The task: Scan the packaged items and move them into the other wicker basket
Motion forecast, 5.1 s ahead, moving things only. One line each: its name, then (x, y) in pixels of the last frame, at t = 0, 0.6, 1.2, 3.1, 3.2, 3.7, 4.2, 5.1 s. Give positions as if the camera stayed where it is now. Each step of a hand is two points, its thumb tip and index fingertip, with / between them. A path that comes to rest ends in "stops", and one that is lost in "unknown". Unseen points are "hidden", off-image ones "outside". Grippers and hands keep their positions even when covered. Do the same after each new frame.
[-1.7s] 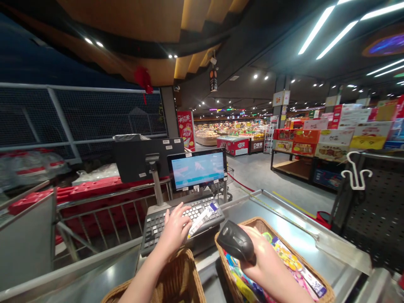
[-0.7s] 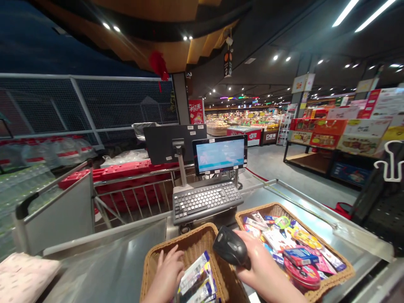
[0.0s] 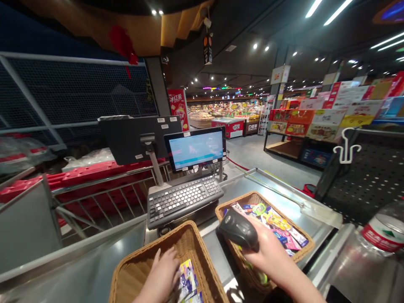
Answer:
black handheld barcode scanner: (239, 230) (282, 200) (285, 196) (289, 203) (286, 203) (265, 202) (255, 214) (226, 234)
flat white and orange chocolate box: hidden (259, 224) (258, 221) hidden (239, 206) (229, 189) (216, 192) (184, 219)
left hand: (178, 273)/(181, 268) (260, 243)/(252, 217) (254, 236)/(250, 222) unknown
right hand: (250, 249)/(234, 222) (290, 214)/(276, 196) (292, 208)/(279, 192) (295, 217)/(281, 195) (293, 218)/(280, 196) (273, 217)/(260, 198) (264, 229)/(248, 208) (242, 252)/(221, 235)

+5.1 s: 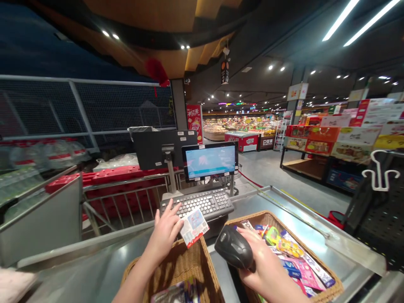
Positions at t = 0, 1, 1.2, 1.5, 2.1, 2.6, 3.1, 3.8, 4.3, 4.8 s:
black handheld barcode scanner: (234, 247) (209, 270) (235, 259) (274, 244) (303, 232) (298, 230) (291, 228) (268, 222) (244, 217) (236, 219)
flat white and orange chocolate box: (194, 226) outside (184, 298) hidden hidden hidden hidden hidden hidden hidden
blue chewing gum pack: (291, 269) (291, 269) (291, 269) (289, 267) (285, 260) (274, 243) (261, 215) (245, 196) (227, 195) (218, 197)
left hand: (183, 220)/(181, 230) (166, 294)/(166, 301) (186, 277)/(188, 277) (233, 274)/(237, 251) (276, 265)/(282, 262) (263, 244)/(268, 242) (248, 217)/(253, 216) (233, 198)/(235, 199) (216, 197)/(218, 198) (206, 202)/(209, 202)
right hand: (250, 270)/(229, 247) (223, 293)/(211, 279) (249, 282)/(232, 260) (285, 266)/(267, 234) (314, 254)/(296, 226) (306, 249)/(292, 225) (301, 247)/(286, 224) (277, 240)/(264, 218) (253, 234)/(242, 216) (245, 235)/(234, 216)

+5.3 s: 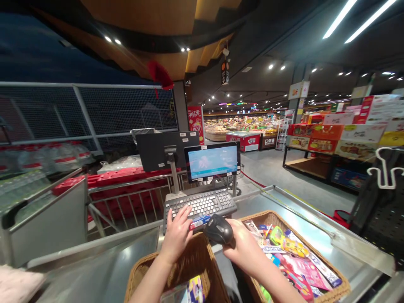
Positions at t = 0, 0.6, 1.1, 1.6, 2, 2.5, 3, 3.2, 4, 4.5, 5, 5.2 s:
black handheld barcode scanner: (219, 230) (197, 252) (220, 246) (282, 222) (288, 218) (288, 219) (288, 220) (286, 218) (247, 222) (241, 228) (230, 239) (222, 250)
blue chewing gum pack: (200, 222) (193, 278) (191, 288) (185, 285) stops
round pink candy tin: (297, 285) (297, 285) (297, 285) (297, 285) (286, 270) (275, 256) (272, 249) (264, 233) (223, 205) (217, 208) (207, 223) (197, 235)
left hand: (190, 227)/(194, 225) (183, 279)/(185, 279) (189, 280)/(190, 279) outside/(292, 285) unknown
right hand: (231, 247)/(218, 228) (208, 271)/(196, 253) (231, 265)/(220, 250) (289, 241)/(278, 222) (297, 236)/(283, 218) (297, 236)/(284, 219) (296, 235)/(285, 221) (295, 235)/(283, 221) (259, 240)/(244, 219) (256, 251)/(238, 226) (246, 263)/(226, 235) (238, 275)/(217, 248)

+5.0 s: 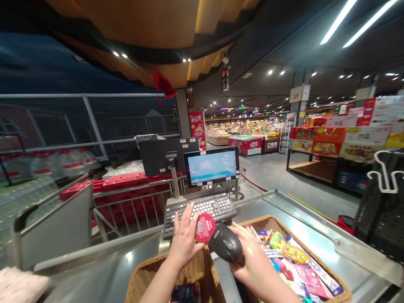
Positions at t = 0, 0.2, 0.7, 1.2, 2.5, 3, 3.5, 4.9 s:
black handheld barcode scanner: (225, 242) (217, 253) (201, 273) (191, 284) (282, 230) (281, 226) (278, 226) (241, 216)
round pink candy tin: (205, 227) (195, 239) (180, 280) outside hidden hidden hidden hidden
small blue candy bottle: hidden hidden hidden hidden (277, 245) (277, 245) (277, 247) (222, 198)
left hand: (200, 237)/(200, 214) (190, 251)/(190, 225) outside/(179, 263) outside/(172, 291) unknown
right hand: (240, 266)/(221, 238) (232, 277)/(213, 251) (211, 293)/(197, 270) outside/(188, 287) (291, 248)/(277, 225) (291, 244)/(274, 222) (287, 242)/(273, 220) (251, 232)/(238, 214)

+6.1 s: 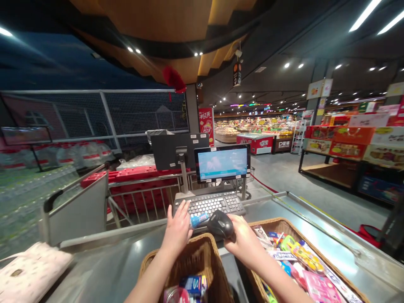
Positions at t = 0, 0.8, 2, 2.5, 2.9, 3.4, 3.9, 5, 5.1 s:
black handheld barcode scanner: (220, 226) (199, 253) (305, 224) (300, 220) (291, 216) (266, 211) (249, 214) (223, 231) (221, 232)
small blue candy bottle: (199, 220) (171, 282) hidden hidden hidden hidden hidden hidden hidden
white and purple candy stick pack: hidden hidden (283, 250) (268, 234) (257, 214) (247, 198) (233, 199) (196, 231) (193, 236)
left hand: (189, 227)/(191, 221) (165, 295)/(169, 282) (275, 247)/(277, 248) (257, 234)/(259, 239) (246, 210)/(247, 218) (228, 197)/(229, 205) (216, 198)/(217, 206) (182, 230)/(184, 240) (179, 236)/(180, 247)
right hand: (231, 241)/(220, 227) (208, 270)/(199, 261) (315, 241)/(302, 226) (309, 237)/(296, 223) (297, 230)/(287, 215) (274, 226)/(262, 209) (258, 229)/(245, 211) (236, 248)/(220, 235) (234, 250)/(218, 234)

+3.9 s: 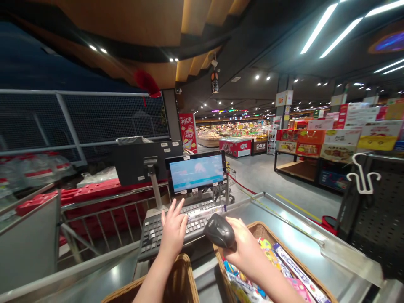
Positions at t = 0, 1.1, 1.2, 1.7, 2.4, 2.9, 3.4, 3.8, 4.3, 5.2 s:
black handheld barcode scanner: (220, 231) (191, 258) (189, 260) (176, 276) (224, 246) (265, 232) (265, 229) (262, 228) (246, 224) (212, 238)
white and purple candy stick pack: (206, 214) (162, 261) (159, 268) outside hidden hidden hidden hidden hidden hidden
egg-shaped wrapped candy: hidden hidden hidden hidden hidden (280, 276) (272, 261) (256, 250) (226, 216) (183, 220)
left hand: (186, 217)/(188, 225) (143, 265)/(146, 277) (139, 274)/(142, 287) outside (194, 299)/(200, 287) unknown
right hand: (229, 249)/(216, 229) (204, 278)/(187, 264) (202, 281)/(184, 264) (189, 297)/(172, 279) (232, 272)/(218, 244) (273, 252)/(260, 224) (277, 248)/(262, 222) (271, 246)/(258, 221) (253, 239)/(240, 218) (225, 257)/(209, 239)

